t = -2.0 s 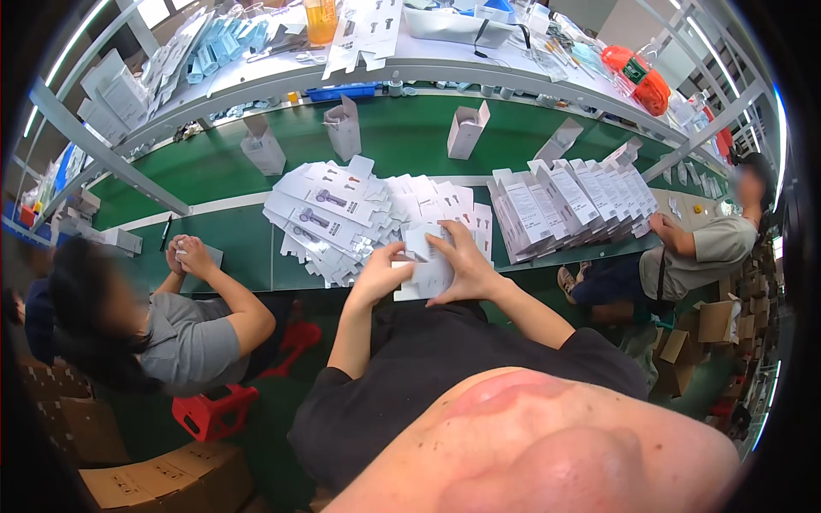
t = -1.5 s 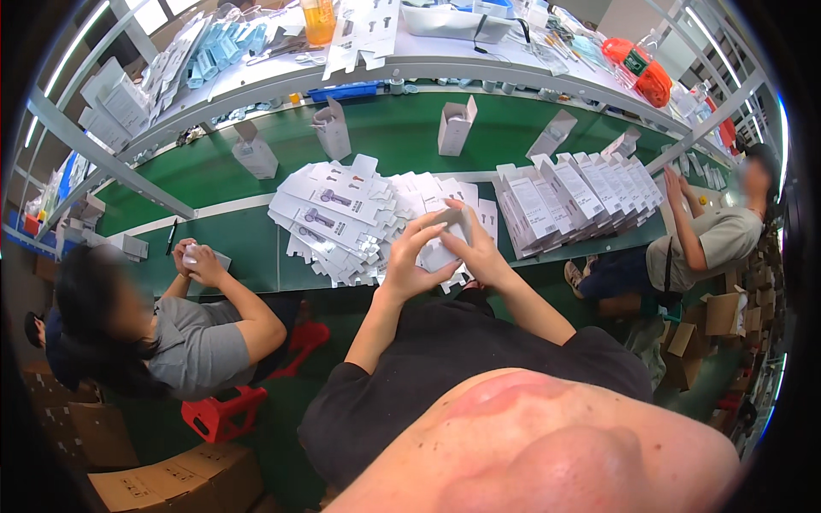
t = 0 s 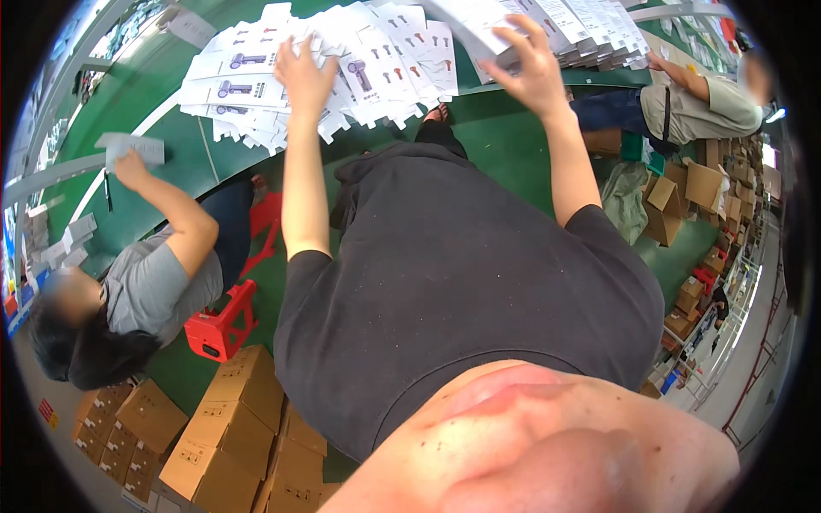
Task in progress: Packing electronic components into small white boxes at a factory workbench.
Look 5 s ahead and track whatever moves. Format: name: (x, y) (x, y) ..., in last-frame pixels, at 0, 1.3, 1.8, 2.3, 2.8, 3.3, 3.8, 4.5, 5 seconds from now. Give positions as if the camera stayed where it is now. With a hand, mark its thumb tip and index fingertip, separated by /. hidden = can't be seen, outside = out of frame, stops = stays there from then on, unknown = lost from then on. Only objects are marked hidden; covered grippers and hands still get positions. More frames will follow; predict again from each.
white printed carton: (477, 26) (536, 8) stops
white printed carton: (250, 59) (366, 94) (382, 91) (393, 67) (404, 70) (407, 71) (409, 72) (469, 14) (510, 20)
left hand: (337, 57)/(311, 35) (357, 136)/(361, 93) (382, 106)/(366, 51) (386, 74)/(376, 32) (397, 71)/(412, 48) (392, 78)/(407, 53) (403, 86)/(413, 64) (327, 73)/(304, 48) (301, 85)/(291, 70)
right hand: (486, 64)/(494, 31) (386, 139)/(366, 59) (398, 121)/(393, 44) (405, 63)/(393, 34) (414, 64)/(404, 44) (424, 71)/(411, 41) (425, 83)/(409, 46) (481, 49)/(484, 22) (512, 46)/(522, 31)

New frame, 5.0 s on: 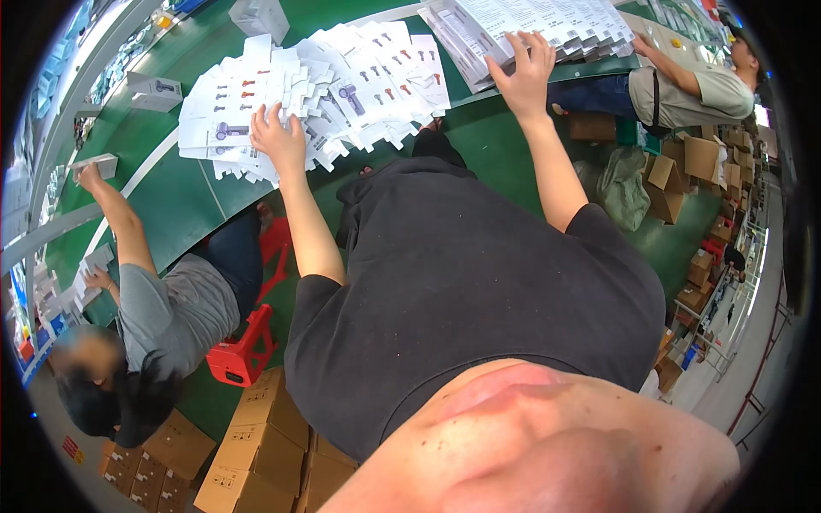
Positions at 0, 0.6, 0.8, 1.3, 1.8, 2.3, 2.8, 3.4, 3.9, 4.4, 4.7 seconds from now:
white printed carton: (523, 18) (523, 18) (523, 18) (525, 10) (526, 10) (540, 14) (552, 9) (546, 7) (546, 7) hidden hidden
white printed carton: (491, 28) (444, 36) (420, 52) (448, 47) (462, 35) (497, 21) (527, 11) (534, 7) stops
stack of folded white cartons: (545, 31) (545, 31) (547, 22) (582, 16) (575, 20) (578, 23) (583, 22) (557, 23) stops
white printed carton: hidden hidden hidden hidden hidden hidden hidden (394, 89) (381, 103) (401, 76) (372, 112)
left hand: (293, 118)/(281, 105) (369, 50)/(381, 49) (384, 35)/(409, 32) (406, 24)/(413, 23) (445, 8)/(450, 9) outside/(450, 1) (517, 28)/(499, 13) (407, 81)/(397, 63) (378, 144)/(381, 118) (362, 117)/(365, 83) (354, 139)/(358, 106)
right hand: (497, 56)/(506, 40) (410, 79)/(418, 57) (412, 81)/(416, 59) (442, 50)/(412, 43) (443, 40)/(421, 35) (439, 29)/(448, 15) (452, 30)/(462, 17) (441, 72)/(442, 59) (438, 104)/(435, 96) (399, 108)/(421, 46) (375, 150)/(384, 73)

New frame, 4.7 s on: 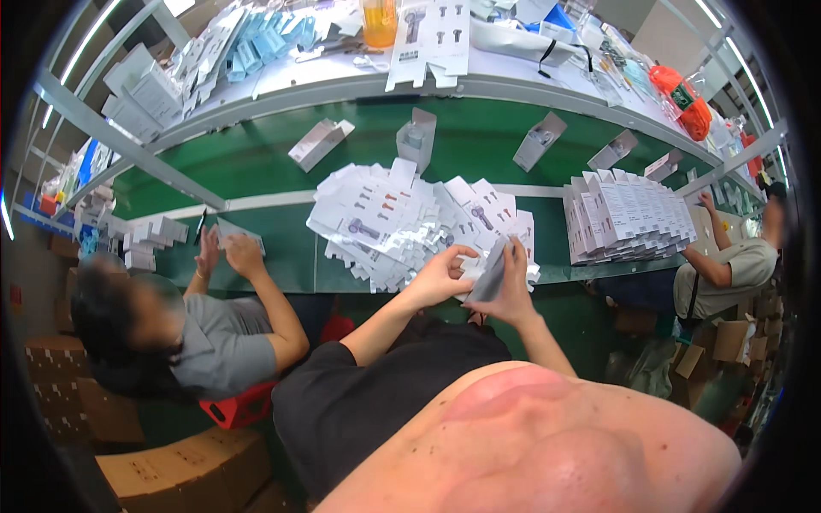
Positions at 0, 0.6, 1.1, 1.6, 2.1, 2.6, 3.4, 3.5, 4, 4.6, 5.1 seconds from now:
white printed carton: (488, 271) (485, 272) (525, 274) (558, 282) (584, 273) (579, 275) (583, 242) (590, 245) stops
white printed carton: hidden hidden hidden hidden hidden hidden (503, 259) (533, 254) (538, 259) (513, 269) (528, 281)
left hand: (464, 285)/(474, 261) (487, 290)/(484, 254) (492, 253)/(497, 233) (509, 271)/(517, 246) (525, 271)/(533, 249) (514, 281)/(510, 246) (503, 285)/(521, 270) (514, 274)/(528, 255) (512, 279)/(515, 253) (481, 284)/(487, 266) (505, 272)/(516, 232)
right hand: (470, 299)/(504, 244) (489, 294)/(510, 250) (513, 260)/(511, 237) (523, 270)/(522, 250) (536, 268)/(531, 244) (529, 277)/(540, 252) (551, 254)/(556, 236) (543, 263)/(550, 242) (497, 284)/(540, 232) (492, 293)/(510, 243) (516, 284)/(532, 237)

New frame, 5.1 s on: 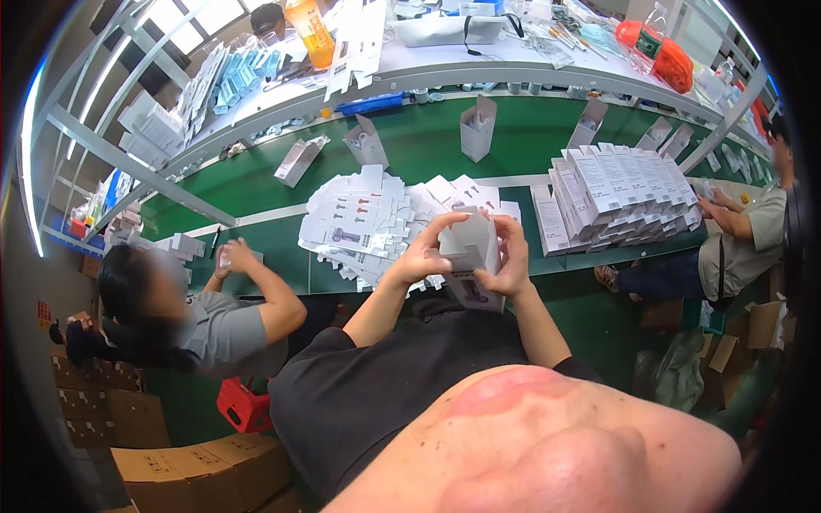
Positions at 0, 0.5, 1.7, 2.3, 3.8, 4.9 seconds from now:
white printed carton: (472, 256) (482, 242) (501, 255) (482, 216) (540, 213) (540, 213)
left hand: (454, 252)/(463, 211) (472, 237)/(478, 210) (489, 269)/(496, 259) (484, 254)/(475, 214) (476, 260)/(485, 235) (479, 254)/(488, 219)
right hand: (474, 266)/(489, 216) (494, 237)/(494, 209) (504, 261)/(501, 233) (499, 258)/(509, 231) (483, 257)/(508, 211) (490, 239)/(497, 208)

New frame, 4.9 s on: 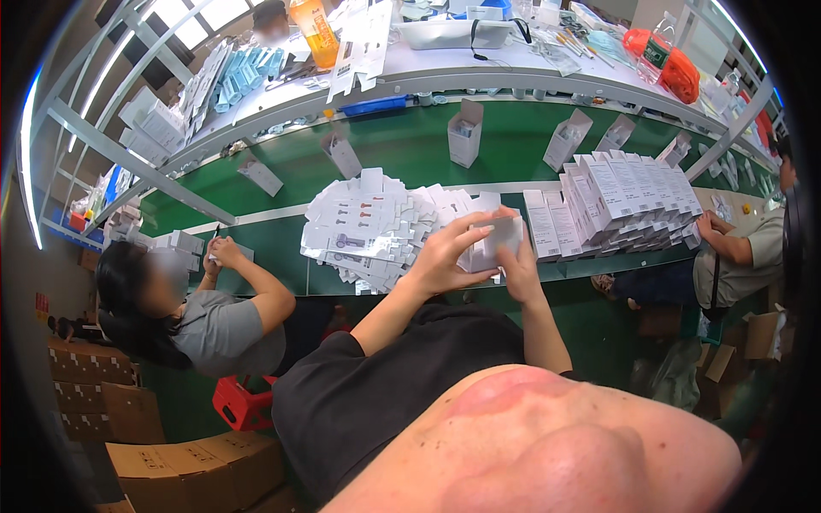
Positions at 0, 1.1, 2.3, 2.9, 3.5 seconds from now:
white printed carton: (493, 242) (491, 260) (522, 221) stops
left hand: (481, 263)/(491, 228) (485, 284)/(484, 234) (454, 268)/(459, 246) (446, 258)/(440, 224) (479, 245)/(482, 216)
right hand: (492, 249)/(500, 217) (493, 266)/(505, 239) (493, 277)/(519, 231) (462, 290)/(480, 237) (483, 252)/(490, 221)

